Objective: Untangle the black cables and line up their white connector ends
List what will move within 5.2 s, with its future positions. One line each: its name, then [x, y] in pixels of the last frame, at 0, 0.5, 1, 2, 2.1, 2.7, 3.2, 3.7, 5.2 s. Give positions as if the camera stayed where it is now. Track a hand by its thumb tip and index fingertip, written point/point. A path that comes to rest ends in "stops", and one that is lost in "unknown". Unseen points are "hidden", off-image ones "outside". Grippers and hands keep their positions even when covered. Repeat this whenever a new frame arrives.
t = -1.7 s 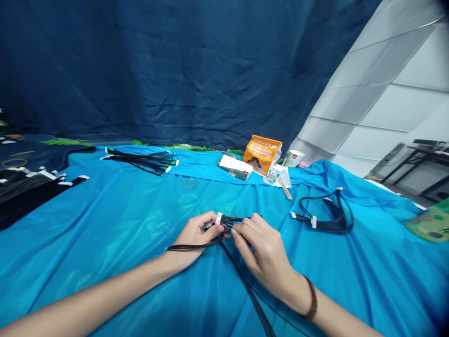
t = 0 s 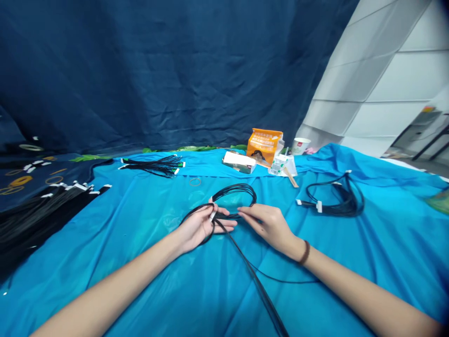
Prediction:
black cable bundle with white connectors: [220, 216] [221, 216] [223, 218] [221, 218] [221, 218] [221, 220] [221, 222] [220, 221] [222, 226]
right hand: [242, 217]/[238, 213] [237, 228]/[227, 221] [237, 228]/[229, 223] [245, 233]/[238, 228] [245, 232]/[237, 227] [243, 238]/[230, 234] [237, 245]/[223, 233] [238, 246]/[220, 232] [239, 247]/[225, 238]

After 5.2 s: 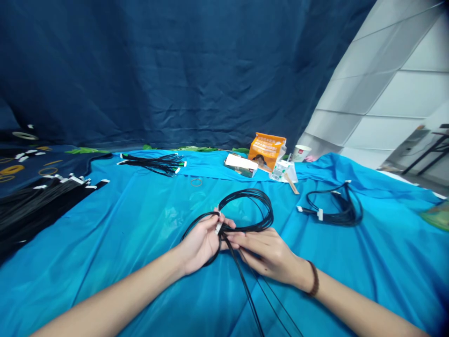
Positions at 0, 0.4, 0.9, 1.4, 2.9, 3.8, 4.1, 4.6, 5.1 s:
right hand: [241, 250]/[229, 240] [241, 251]/[227, 240] [240, 254]/[226, 244] [240, 255]/[226, 246] [240, 256]/[224, 249] [240, 256]/[224, 248] [240, 256]/[225, 248] [240, 259]/[224, 250] [240, 262]/[224, 252]

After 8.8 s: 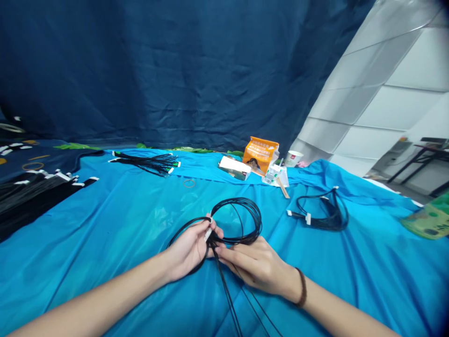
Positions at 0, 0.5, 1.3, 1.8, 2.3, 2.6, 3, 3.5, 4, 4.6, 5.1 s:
right hand: [227, 260]/[217, 253] [227, 261]/[217, 253] [228, 264]/[218, 256] [224, 265]/[216, 260] [225, 269]/[214, 264] [224, 271]/[214, 266] [225, 272]/[214, 267] [224, 274]/[214, 270] [223, 276]/[213, 272] [223, 277]/[213, 272] [229, 267]/[217, 260]

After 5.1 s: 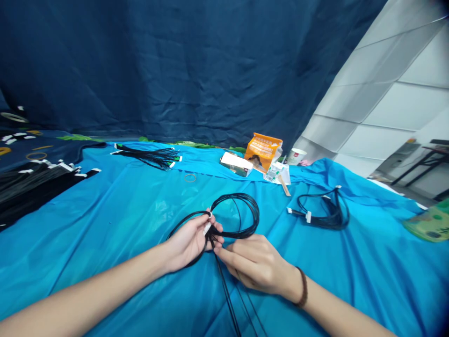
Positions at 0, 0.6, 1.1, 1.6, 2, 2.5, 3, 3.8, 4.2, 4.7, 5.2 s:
black cable bundle with white connectors: [213, 231] [213, 230] [212, 227] [208, 225] [211, 227] [210, 228] [209, 221] [210, 217] [211, 220] [220, 231] [222, 232]
left hand: [211, 218]/[213, 222] [211, 216]/[212, 221] [210, 213]/[212, 219] [205, 211]/[207, 215] [207, 213]/[209, 217] [208, 214]/[210, 219] [203, 209]/[205, 212] [202, 206]/[205, 210] [204, 209]/[208, 213] [221, 221]/[222, 222] [228, 224]/[226, 229]
right hand: [228, 260]/[216, 254] [246, 233]/[237, 229] [269, 218]/[261, 213] [237, 251]/[227, 246] [254, 210]/[245, 201] [257, 205]/[249, 198] [275, 196]/[268, 193] [321, 188]/[307, 187] [293, 197]/[291, 180] [235, 232]/[229, 233] [235, 239]/[228, 242]

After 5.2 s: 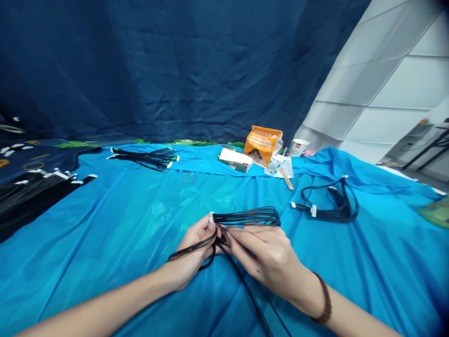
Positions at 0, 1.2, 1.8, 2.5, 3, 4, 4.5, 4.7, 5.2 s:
left hand: [225, 225]/[224, 230] [222, 226]/[224, 239] [224, 225]/[228, 237] [209, 215]/[214, 219] [209, 216]/[214, 220] [215, 224]/[219, 229] [213, 220]/[216, 227] stops
right hand: [232, 241]/[226, 244] [231, 245]/[219, 236] [228, 239]/[222, 241] [219, 249]/[209, 243] [224, 246]/[218, 242] [225, 245]/[217, 237] [272, 200]/[258, 197] [293, 182]/[280, 181] [278, 185]/[276, 185]

